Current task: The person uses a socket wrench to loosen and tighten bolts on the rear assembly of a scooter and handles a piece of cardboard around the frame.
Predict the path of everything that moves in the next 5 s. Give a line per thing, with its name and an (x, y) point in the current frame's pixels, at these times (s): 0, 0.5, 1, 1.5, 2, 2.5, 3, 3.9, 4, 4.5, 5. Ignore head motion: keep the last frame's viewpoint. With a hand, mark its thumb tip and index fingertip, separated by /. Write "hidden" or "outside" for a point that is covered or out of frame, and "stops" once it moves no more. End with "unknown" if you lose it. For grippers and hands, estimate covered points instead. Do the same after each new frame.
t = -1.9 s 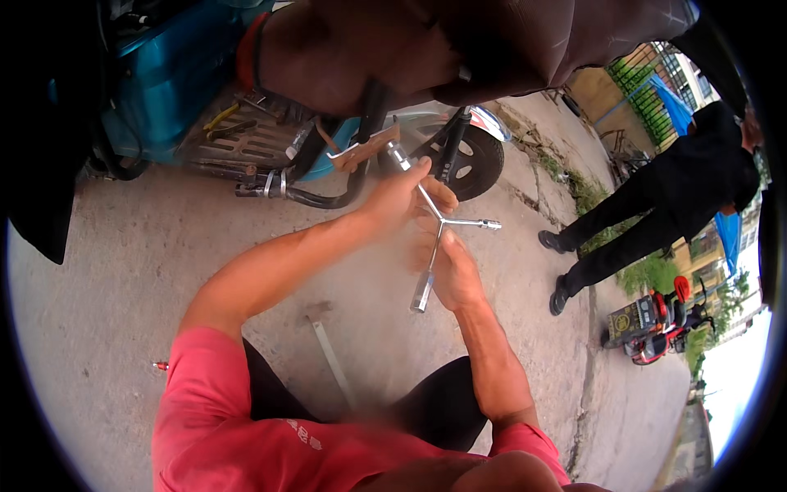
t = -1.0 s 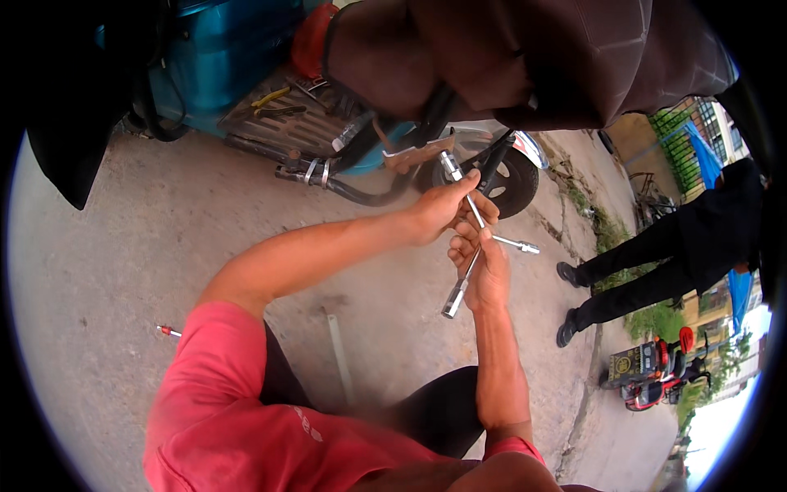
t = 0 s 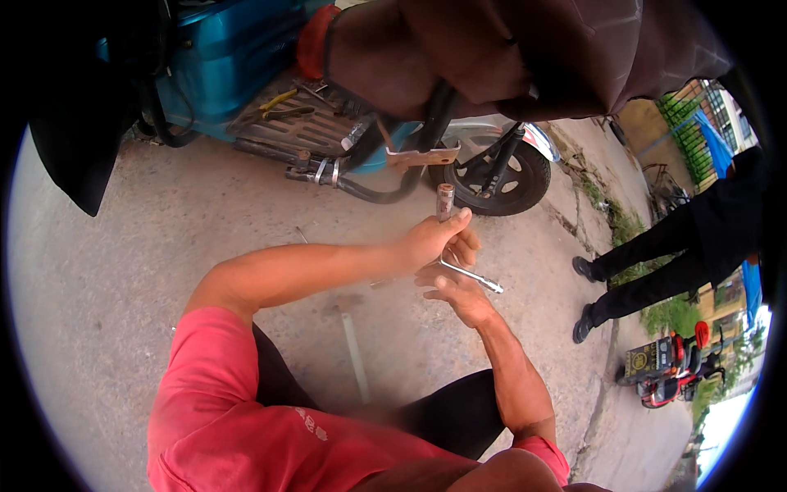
chrome Y-shaped socket wrench: (444, 260) (451, 263) (460, 259) (393, 302) (408, 295) (438, 272) (433, 252) (429, 251) (426, 248) (433, 252) (449, 246)
left hand: (465, 210)/(472, 249) (437, 223)/(440, 228) (399, 216)/(409, 205) (316, 259)/(313, 258) (325, 257)/(323, 253) (411, 209)/(419, 239) (414, 184)/(417, 212) (427, 186)/(420, 211) (426, 186)/(419, 212) (424, 181)/(423, 209) (437, 184)/(432, 208)
right hand: (432, 279)/(427, 259) (463, 245)/(445, 253) (462, 246)/(450, 247) (392, 302)/(389, 298) (403, 291)/(397, 293) (440, 260)/(420, 247) (442, 236)/(417, 223) (418, 259)/(426, 218) (426, 267)/(432, 229) (445, 246)/(395, 251) (451, 252)/(444, 234)

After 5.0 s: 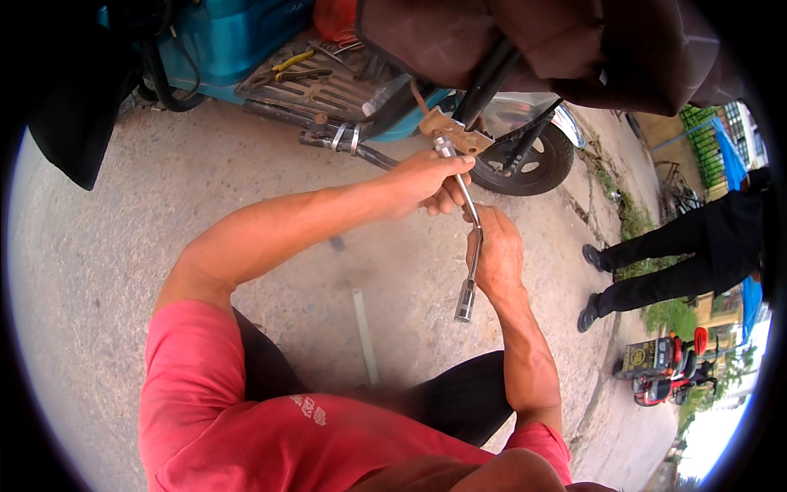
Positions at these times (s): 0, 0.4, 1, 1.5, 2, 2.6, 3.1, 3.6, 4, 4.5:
chrome Y-shaped socket wrench: (478, 226) (474, 231) (461, 234) (466, 231) (464, 236) (467, 230) (469, 232) (468, 234) stops
left hand: (471, 159)/(463, 184) (466, 154)/(461, 183) (464, 155)/(459, 178) (464, 151)/(461, 174) (463, 148)/(459, 177) (453, 143)/(453, 173) (450, 141)/(451, 172) (464, 152)/(459, 173) stops
right hand: (479, 233)/(473, 213) (478, 246)/(440, 256) (468, 247)/(472, 228) (441, 242)/(432, 230) (441, 289)/(442, 280) (455, 240)/(454, 223) (453, 255)/(447, 262) (469, 236)/(469, 218) (441, 277)/(437, 270) (460, 234)/(460, 212)

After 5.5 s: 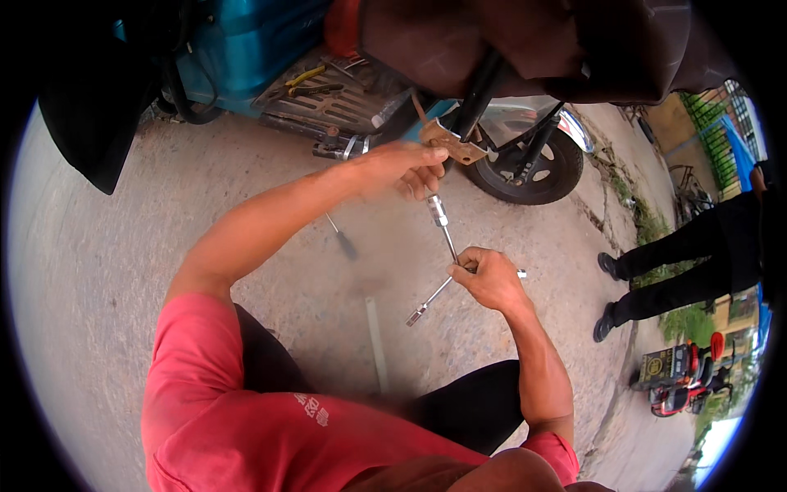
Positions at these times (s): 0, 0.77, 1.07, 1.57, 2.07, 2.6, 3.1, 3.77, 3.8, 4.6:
chrome Y-shaped socket wrench: (456, 262) (438, 332) stops
left hand: (440, 148)/(436, 173) (428, 105)/(436, 125) (427, 108)/(435, 123) (428, 108)/(436, 122) (427, 108)/(436, 121) (428, 108)/(435, 123) (427, 108)/(433, 122) (429, 110)/(436, 123) (428, 109)/(435, 123) (427, 111)/(434, 137)
right hand: (452, 273)/(462, 271) (454, 150)/(419, 167) (445, 139)/(428, 153) (443, 148)/(427, 156) (436, 146)/(426, 151) (444, 144)/(424, 157) (437, 145)/(426, 153) (446, 144)/(433, 155) (446, 145)/(432, 154) (480, 146)/(461, 157)

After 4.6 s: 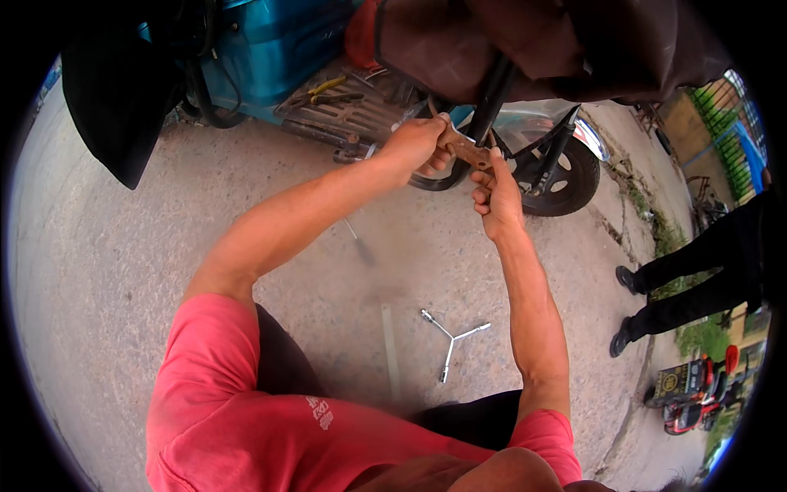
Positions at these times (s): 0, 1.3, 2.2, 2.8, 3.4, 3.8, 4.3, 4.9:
rusty metal bracket: (466, 149) (470, 140) (468, 174) (460, 147) (450, 150) (452, 144) (473, 148) (475, 140)
left hand: (443, 117)/(450, 143) (438, 115)/(449, 153) (439, 127)/(451, 156) (441, 108)/(456, 147) (446, 110)/(458, 146) (456, 152)/(453, 153) (459, 152)/(458, 155) (453, 150)/(459, 147)
right hand: (495, 152)/(476, 164) (481, 132)/(509, 130) (475, 159)/(497, 148) (460, 166)/(473, 130) (455, 165)/(459, 135) (456, 158)/(453, 129) (477, 161)/(495, 123) (508, 138)/(496, 139)

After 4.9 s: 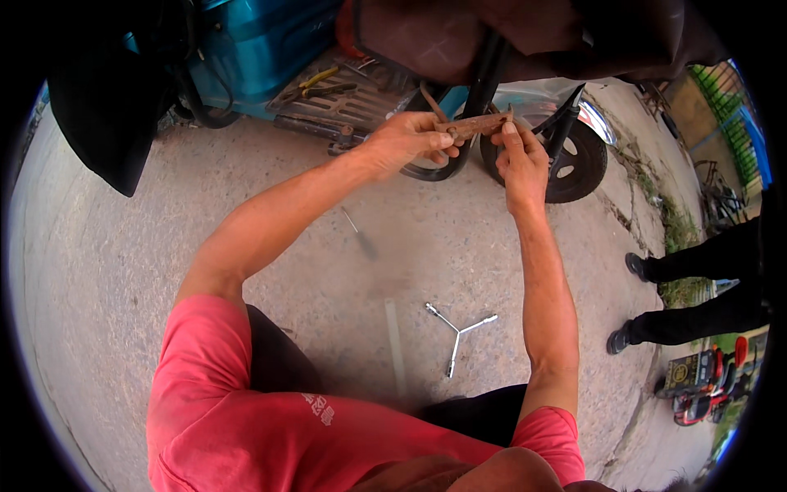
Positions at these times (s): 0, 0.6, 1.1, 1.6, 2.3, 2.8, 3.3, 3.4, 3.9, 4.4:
left hand: (449, 137)/(456, 134) (450, 138)/(448, 138) (449, 131)/(446, 136) (446, 127)/(439, 131) (458, 138)/(438, 140) (456, 134)/(434, 134) stops
right hand: (508, 122)/(496, 124) (502, 119)/(494, 117) (499, 120)/(491, 116) (498, 120)/(490, 119) (498, 116)/(488, 118) (498, 118)/(490, 118) (500, 141)/(492, 135) (501, 159)/(494, 148) (520, 144)/(510, 130) (510, 136)/(513, 125)

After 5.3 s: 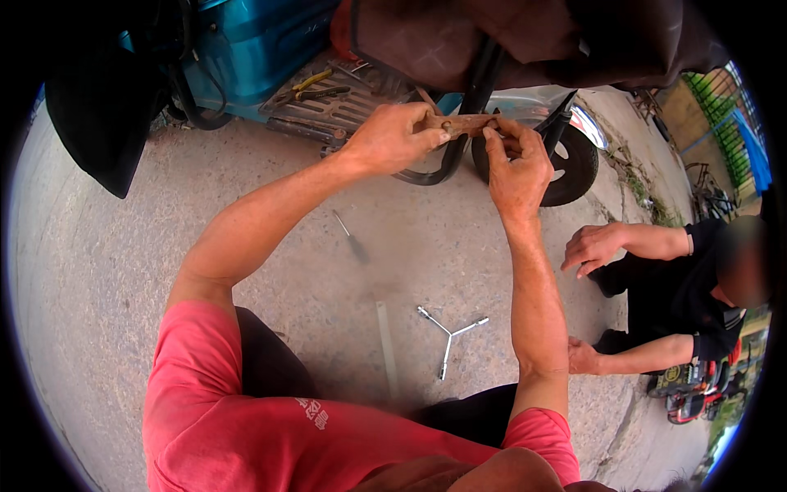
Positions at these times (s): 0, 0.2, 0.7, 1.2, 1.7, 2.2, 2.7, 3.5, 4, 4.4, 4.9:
right hand: (491, 133)/(502, 122) (492, 132)/(502, 122) (490, 130)/(500, 126) (497, 124)/(497, 132) (502, 119)/(494, 136) (497, 119)/(494, 136) (488, 123)/(494, 135) (499, 111)/(483, 130) (493, 114)/(480, 135) (492, 118)/(481, 137) (489, 116)/(489, 135)

